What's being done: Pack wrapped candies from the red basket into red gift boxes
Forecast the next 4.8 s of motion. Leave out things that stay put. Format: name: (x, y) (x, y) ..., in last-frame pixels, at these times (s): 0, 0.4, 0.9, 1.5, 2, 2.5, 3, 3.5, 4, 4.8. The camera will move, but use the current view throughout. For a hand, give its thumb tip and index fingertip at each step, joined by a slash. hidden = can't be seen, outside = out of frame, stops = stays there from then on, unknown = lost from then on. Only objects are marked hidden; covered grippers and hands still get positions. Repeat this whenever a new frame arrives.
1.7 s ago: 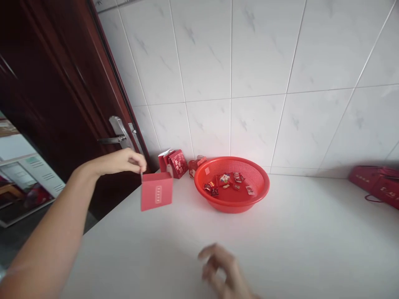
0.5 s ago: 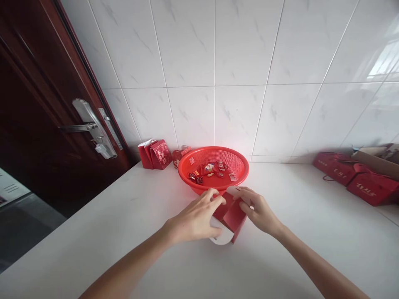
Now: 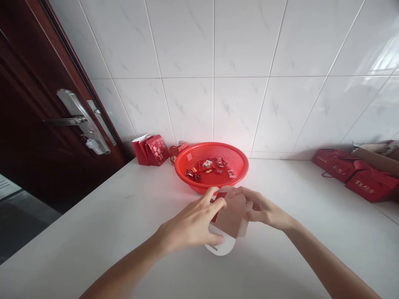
red gift box with white interior: (228, 221) (225, 227) (221, 220) (219, 219) (215, 217) stops
left hand: (220, 240)/(223, 217) (218, 244)/(214, 202) (216, 237)/(204, 206) (209, 203)/(198, 198) (199, 170)/(197, 169) (204, 186)/(205, 175) (215, 188)/(217, 191) (215, 186)/(216, 186) (219, 188)/(219, 188) (204, 169)/(204, 168)
right hand: (244, 216)/(232, 201) (251, 241)/(227, 191) (242, 231)/(223, 190) (248, 196)/(239, 194) (236, 205)/(241, 212) stops

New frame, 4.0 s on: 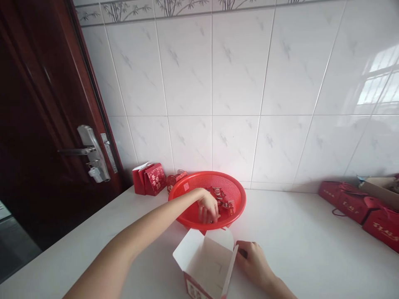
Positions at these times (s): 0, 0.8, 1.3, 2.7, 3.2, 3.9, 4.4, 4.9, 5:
left hand: (216, 226)/(217, 225) (203, 201)/(202, 199) (221, 202)/(220, 191) unknown

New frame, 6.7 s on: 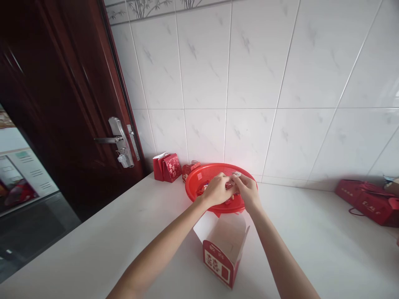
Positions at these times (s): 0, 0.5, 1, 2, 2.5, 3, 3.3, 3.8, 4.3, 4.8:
left hand: (239, 185)/(236, 189) (234, 180)/(234, 180) (226, 173)/(227, 182) (225, 177)/(226, 173) (222, 185)/(226, 189) (228, 177)/(231, 178) (229, 180)/(231, 179) (228, 177)/(229, 176) (228, 180)/(226, 186) (226, 175)/(218, 187)
right hand: (231, 172)/(232, 183) (232, 172)/(226, 176) (233, 170)/(229, 178) (227, 176)/(227, 183) (227, 176)/(227, 179) (226, 179)/(226, 176) (227, 174)/(228, 179) (229, 173)/(229, 178) (228, 175)/(229, 179) (233, 172)/(235, 176)

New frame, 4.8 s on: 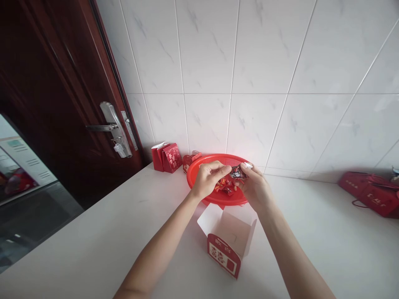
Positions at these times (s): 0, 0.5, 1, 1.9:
handful of wrapped candies: (238, 172) (235, 174) (254, 166) (285, 165)
left hand: (233, 167)/(223, 179) (233, 165)/(223, 179) (233, 168)/(234, 171) (220, 182)/(215, 182)
right hand: (240, 163)/(242, 168) (236, 165)/(234, 166) (253, 158)/(255, 162) (279, 156)/(282, 158)

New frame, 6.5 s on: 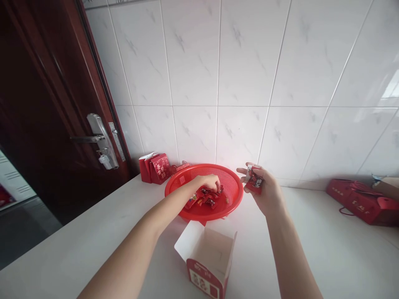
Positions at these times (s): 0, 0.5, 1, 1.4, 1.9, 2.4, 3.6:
handful of wrapped candies: (254, 179) (253, 178) (250, 179) (247, 176) (243, 179) (238, 183) (237, 184)
red and gold wrapped candy: hidden hidden hidden (215, 182) (222, 173) (225, 176) (225, 179)
right hand: (252, 170)/(249, 166) (252, 173)/(249, 166) (248, 172)/(248, 168) (246, 168)/(243, 167) (239, 170)/(238, 171) (232, 175)/(232, 172) (231, 176)/(230, 176)

